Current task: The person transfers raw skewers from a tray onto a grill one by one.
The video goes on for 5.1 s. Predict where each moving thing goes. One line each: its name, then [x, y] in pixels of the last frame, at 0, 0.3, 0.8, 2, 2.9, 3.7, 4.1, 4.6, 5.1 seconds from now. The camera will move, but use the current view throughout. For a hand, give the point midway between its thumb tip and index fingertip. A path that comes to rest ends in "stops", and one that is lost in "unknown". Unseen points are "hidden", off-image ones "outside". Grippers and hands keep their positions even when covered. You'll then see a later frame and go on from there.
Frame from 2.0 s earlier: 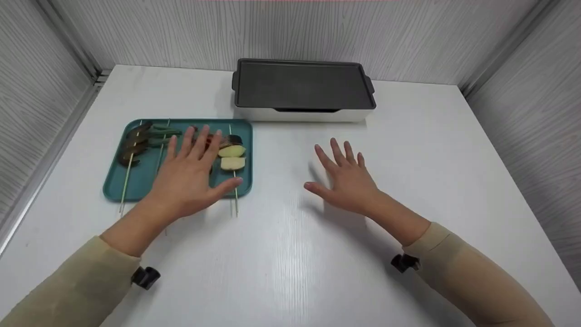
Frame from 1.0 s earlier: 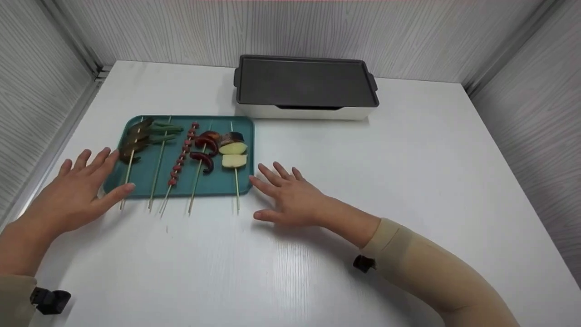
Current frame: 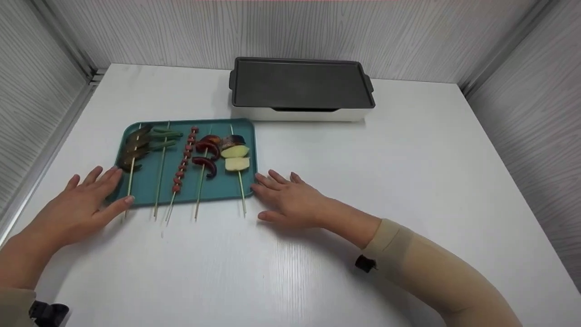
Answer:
teal tray: [183, 161] [183, 161] [184, 161] [247, 157] stops
skewer with pale vegetable slices: [237, 164] [237, 164] [237, 164] [237, 164] [237, 164] [237, 164] [237, 164] [290, 161] [288, 159]
left hand: [123, 182] [122, 184] [121, 187] [185, 179] [184, 178] unknown
right hand: [253, 196] [252, 196] [250, 194] [307, 188] [305, 186] [305, 179] [303, 179] [296, 188] [297, 188]

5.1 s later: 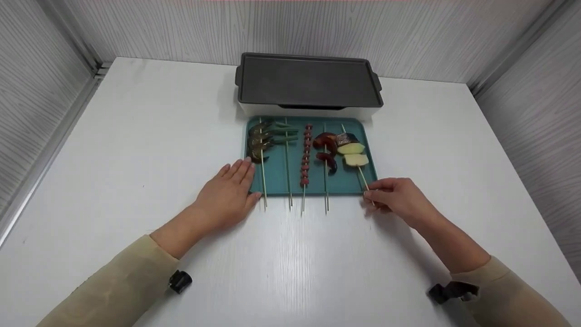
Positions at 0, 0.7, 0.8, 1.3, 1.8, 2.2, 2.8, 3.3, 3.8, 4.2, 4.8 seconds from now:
skewer with pale vegetable slices: [356, 160] [362, 166] [363, 166] [370, 152] [370, 115] [367, 94] [362, 87] stops
right hand: [361, 189] [369, 196] [371, 197] [377, 187] [373, 151] [367, 126] [359, 110] [361, 109] [364, 141] [347, 174] [325, 191]

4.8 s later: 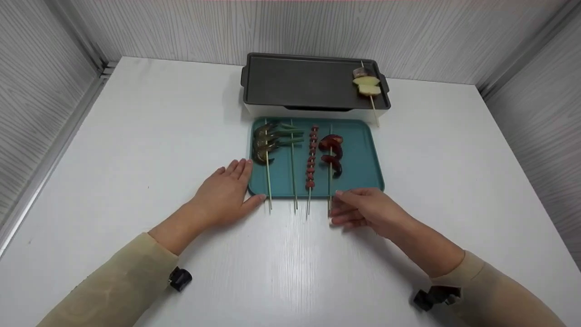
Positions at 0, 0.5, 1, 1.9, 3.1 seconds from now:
skewer with curved dark red pieces: [330, 160] [334, 157] [338, 155] [354, 121] [342, 80]
right hand: [330, 194] [330, 191] [336, 190] [353, 165] [337, 106]

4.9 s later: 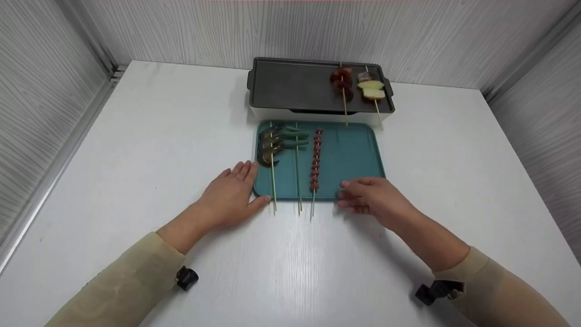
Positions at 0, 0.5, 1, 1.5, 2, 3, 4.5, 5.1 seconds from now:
skewer with small red sausages: [315, 168] [315, 168] [315, 168] [318, 168] [321, 165] [325, 107] [323, 90] [323, 91]
right hand: [338, 181] [320, 199] [310, 204] [309, 204] [319, 202] [326, 149] [319, 115] [322, 135]

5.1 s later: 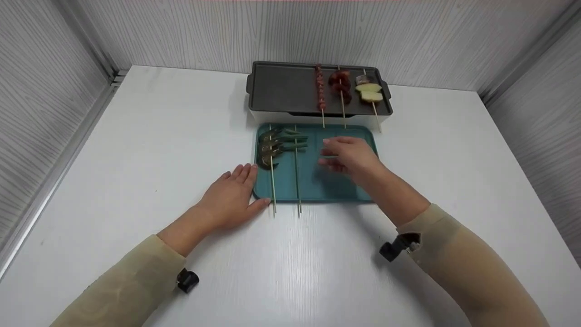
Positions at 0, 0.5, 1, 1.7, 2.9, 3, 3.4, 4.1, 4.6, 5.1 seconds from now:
green pepper skewer: [296, 152] [296, 152] [296, 152] [296, 151] [303, 150] [303, 150] [305, 144] [310, 102] [307, 82] [305, 81]
right hand: [321, 138] [313, 188] [305, 199] [293, 193] [300, 199] [300, 201] [303, 198] [305, 152] [301, 121] [300, 111]

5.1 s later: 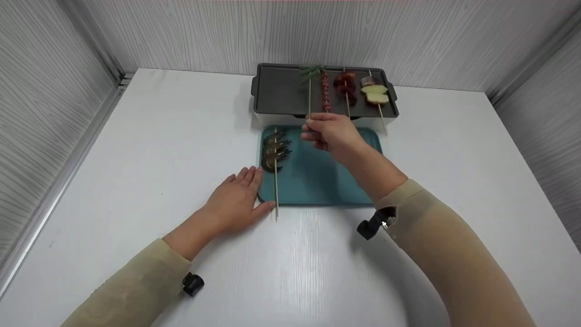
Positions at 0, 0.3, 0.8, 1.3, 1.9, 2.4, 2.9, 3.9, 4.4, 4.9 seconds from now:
right hand: [305, 114] [302, 112] [302, 111] [303, 112] [309, 121] [323, 149] [369, 159] [367, 179] stops

